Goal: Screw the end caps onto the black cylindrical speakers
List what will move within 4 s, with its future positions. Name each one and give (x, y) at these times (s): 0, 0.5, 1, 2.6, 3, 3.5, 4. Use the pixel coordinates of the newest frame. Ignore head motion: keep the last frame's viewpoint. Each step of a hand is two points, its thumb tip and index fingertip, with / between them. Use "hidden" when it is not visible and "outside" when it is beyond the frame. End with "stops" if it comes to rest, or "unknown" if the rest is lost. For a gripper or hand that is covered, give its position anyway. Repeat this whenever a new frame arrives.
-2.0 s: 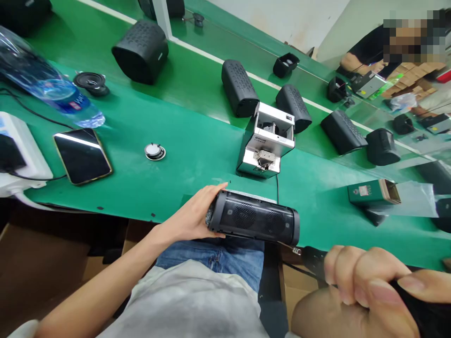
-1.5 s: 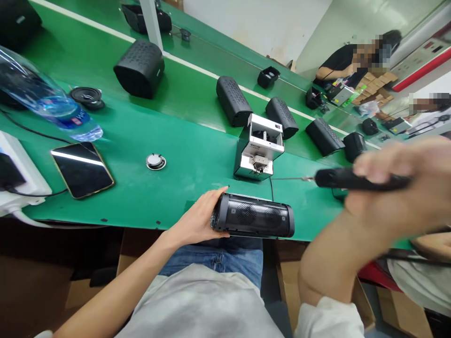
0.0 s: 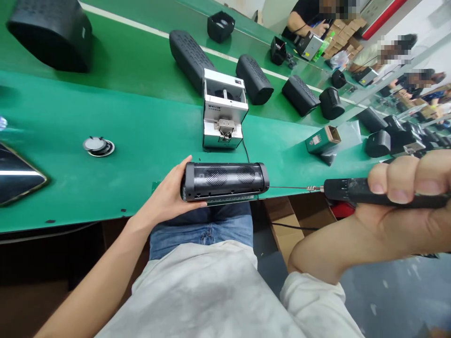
black electric screwdriver: (402, 192) (381, 182) (350, 181) (278, 174) (277, 174) (278, 171) (275, 178)
black cylindrical speaker: (225, 181) (224, 182) (224, 186) (149, 35) (172, 34) (179, 51) (179, 51)
black cylindrical speaker: (191, 59) (191, 59) (191, 59) (191, 59) (191, 59) (204, 23) outside
left hand: (206, 201)/(192, 156) (205, 202)/(192, 157) (199, 203)/(192, 160) (163, 58)/(119, 35) (193, 44)/(171, 33) unknown
right hand: (439, 162)/(446, 186) (383, 169)/(419, 155) (316, 172)/(341, 170) (285, 162)/(272, 163) (281, 163)/(268, 164) (281, 164)/(266, 163) (279, 162)/(270, 163)

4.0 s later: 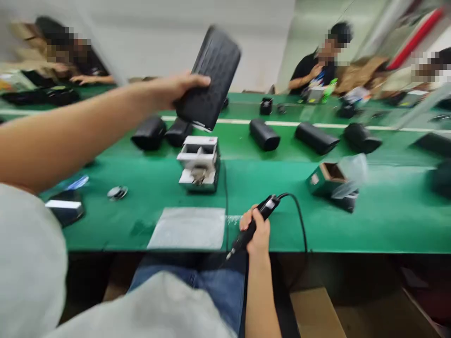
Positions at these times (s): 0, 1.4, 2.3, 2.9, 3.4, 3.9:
black electric screwdriver: (252, 227) hidden (89, 145) (75, 163) (76, 159) (151, 128)
black cylindrical speaker: (209, 78) (219, 235) (227, 236) stops
left hand: (184, 82)/(195, 111) (166, 256)/(162, 203) (170, 257)/(173, 212) (169, 256)/(172, 215) unknown

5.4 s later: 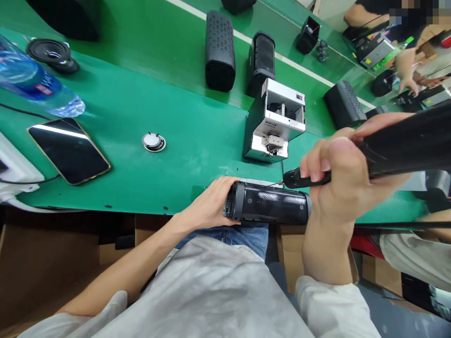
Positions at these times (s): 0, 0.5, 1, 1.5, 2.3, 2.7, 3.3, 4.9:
black electric screwdriver: (366, 157) (350, 170) (437, 122) (415, 94) hidden hidden (447, 63) (440, 164)
right hand: (330, 141)/(359, 131) (318, 151)/(350, 145) outside (391, 75)/(415, 68) unknown

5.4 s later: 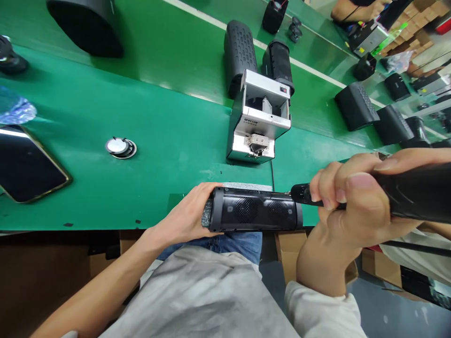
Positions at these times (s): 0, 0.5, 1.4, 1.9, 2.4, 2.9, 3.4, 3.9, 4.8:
black electric screwdriver: outside outside (433, 71) outside outside outside hidden hidden hidden

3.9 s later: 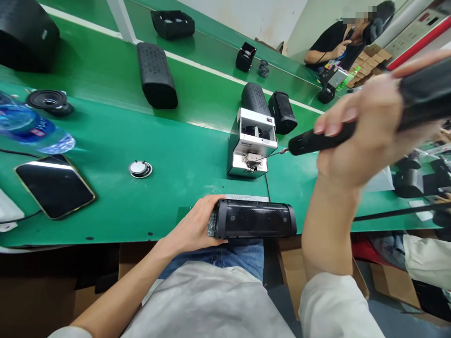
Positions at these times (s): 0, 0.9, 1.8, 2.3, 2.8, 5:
black electric screwdriver: hidden (402, 165) (354, 189) (350, 187) (357, 149) (387, 128)

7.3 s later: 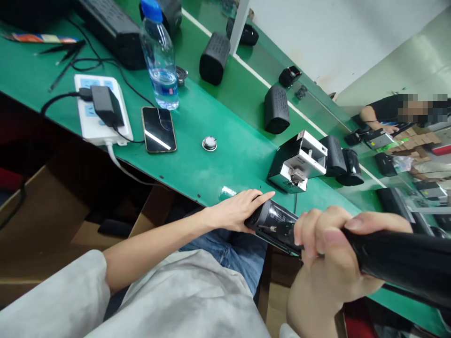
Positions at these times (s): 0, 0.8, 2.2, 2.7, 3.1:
black electric screwdriver: (356, 252) outside (394, 167) outside hidden
right hand: (311, 225)/(353, 230) outside (409, 127)/(402, 149) outside unknown

